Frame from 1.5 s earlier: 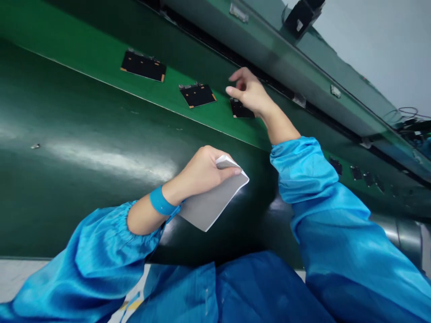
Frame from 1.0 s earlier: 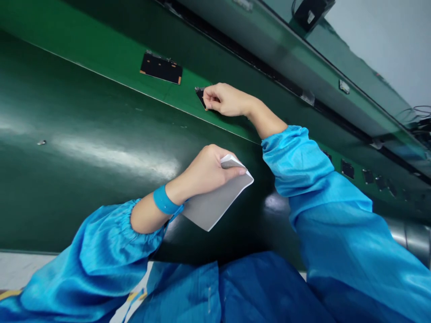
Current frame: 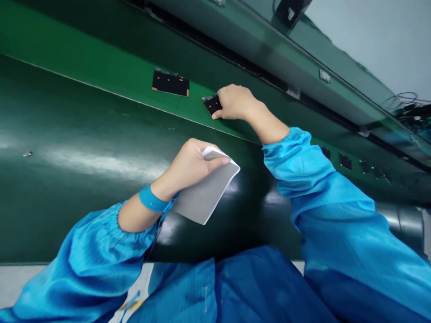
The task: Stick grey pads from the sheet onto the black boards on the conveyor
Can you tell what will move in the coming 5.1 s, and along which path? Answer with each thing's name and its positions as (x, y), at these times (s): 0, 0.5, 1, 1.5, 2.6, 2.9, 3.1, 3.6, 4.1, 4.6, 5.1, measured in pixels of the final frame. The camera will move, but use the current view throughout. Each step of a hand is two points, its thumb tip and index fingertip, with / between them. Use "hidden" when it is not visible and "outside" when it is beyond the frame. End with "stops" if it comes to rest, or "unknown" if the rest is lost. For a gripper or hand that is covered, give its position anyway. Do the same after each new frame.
grey pad sheet with white backing: (206, 188) (208, 174) (208, 177) (209, 178) (207, 185) (207, 185) (207, 185) (207, 184) (210, 197) (209, 220) (209, 220)
left hand: (232, 160)/(224, 163) (220, 144)/(213, 149) (223, 146)/(209, 157) (223, 146)/(207, 159) (228, 156)/(219, 164) (227, 156)/(221, 164) (227, 157)/(221, 164) (227, 156)/(221, 164) (233, 165)/(225, 175) (238, 193)/(224, 194) (238, 195)/(224, 196)
right hand: (211, 119)/(219, 109) (224, 146)/(225, 147) (225, 146)/(226, 147) (224, 147)/(218, 143) (206, 111)/(208, 100) (213, 112)/(214, 103) (217, 114)/(218, 105) (227, 118)/(226, 107) (235, 107)/(244, 95) (94, 62)/(109, 59) (120, 74)/(126, 71)

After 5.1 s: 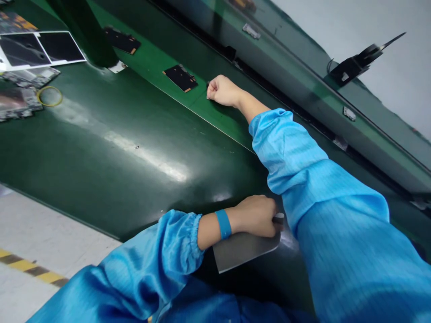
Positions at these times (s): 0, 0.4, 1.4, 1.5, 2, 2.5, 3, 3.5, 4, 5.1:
grey pad sheet with white backing: (246, 245) (245, 244) (265, 204) (266, 203) (260, 207) (258, 211) (261, 227) (250, 243) (251, 242) (248, 247)
left hand: (279, 230)/(266, 226) (280, 229)/(267, 225) (282, 179)/(269, 180) (281, 179)/(269, 179) (277, 181)/(264, 186) (276, 184)/(263, 190) (284, 198)/(268, 203) (282, 219)/(268, 219) (281, 219)/(268, 220) (279, 225)/(269, 223)
right hand: (204, 100)/(210, 100) (212, 105)/(218, 104) (280, 180)/(277, 179) (281, 180)/(278, 180) (280, 182)/(278, 187) (275, 181)/(280, 174) (274, 142)/(282, 131) (227, 114)/(231, 102) (234, 119)/(238, 109) (204, 108)/(206, 107)

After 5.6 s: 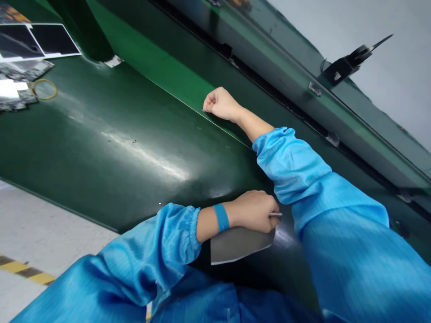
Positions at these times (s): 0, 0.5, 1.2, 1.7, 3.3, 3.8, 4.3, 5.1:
grey pad sheet with white backing: (242, 239) (242, 238) (242, 238) (245, 235) (285, 217) (276, 210) (287, 217) (291, 228)
left hand: (274, 221)/(264, 221) (274, 220)/(264, 220) (270, 219)/(263, 217) (280, 215)/(263, 215) (295, 199)/(297, 194) unknown
right hand: (205, 110)/(205, 111) (214, 117)/(214, 116) (226, 126)/(224, 125) (227, 128)/(238, 124) (299, 198)/(301, 192) (290, 194)/(286, 193) (291, 199)/(291, 192) (313, 212)/(306, 209)

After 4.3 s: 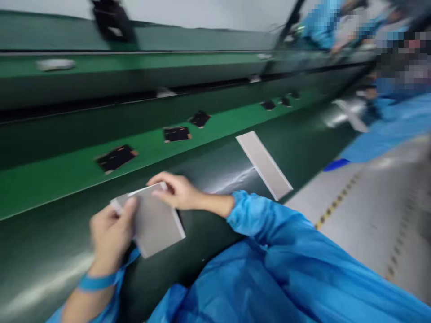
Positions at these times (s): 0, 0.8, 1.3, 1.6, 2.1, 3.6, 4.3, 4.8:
grey pad sheet with white backing: (152, 220) (133, 246) (137, 253) (134, 263) (135, 266) hidden (122, 265) (122, 265)
left hand: (128, 204)/(119, 225) (130, 216)/(133, 224) (138, 217)/(142, 226) (142, 219)/(135, 239) (143, 221)/(138, 238) unknown
right hand: (132, 208)/(133, 198) (137, 208)/(137, 209) (136, 212)/(138, 215) (140, 211)/(142, 211) (141, 216)/(128, 216) (115, 194)/(116, 170) (126, 191)/(122, 183) (121, 189)/(123, 183)

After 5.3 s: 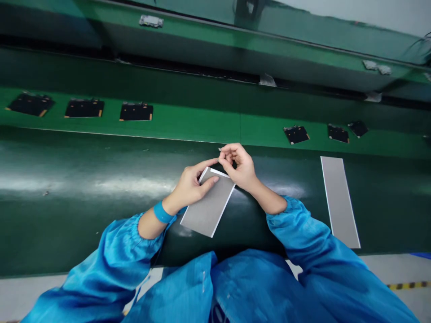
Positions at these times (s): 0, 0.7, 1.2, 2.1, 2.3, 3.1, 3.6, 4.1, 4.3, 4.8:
grey pad sheet with white backing: (208, 204) (205, 204) (206, 203) (210, 216) stops
left hand: (218, 179)/(219, 161) (216, 177)/(217, 162) (213, 174)/(216, 162) (223, 189)/(226, 187) stops
right hand: (220, 159)/(220, 153) (220, 159)/(213, 155) (216, 158)/(209, 151) (166, 124)/(153, 105) (171, 126)/(158, 108) (185, 131)/(176, 112) (149, 132)/(157, 122) (153, 131)/(162, 124) (157, 131)/(166, 124) (179, 127)/(179, 126)

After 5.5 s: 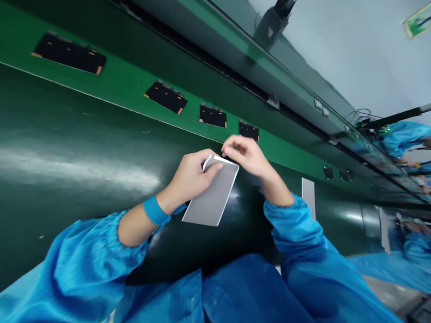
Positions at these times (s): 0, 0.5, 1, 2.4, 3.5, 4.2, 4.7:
grey pad sheet with white backing: (211, 192) (216, 193) (214, 198) (210, 190) (210, 200) (213, 198) (211, 201)
left hand: (220, 164)/(218, 167) (222, 166)/(216, 175) (218, 168)/(215, 176) (222, 165)/(218, 162) (227, 176)/(225, 174) (231, 175)/(224, 172) (229, 178)/(226, 177)
right hand: (216, 148)/(223, 152) (221, 160)/(220, 165) (227, 164)/(229, 167) (236, 162)/(241, 145) (220, 123)/(226, 109) (229, 125)/(241, 107) (194, 116)/(203, 117)

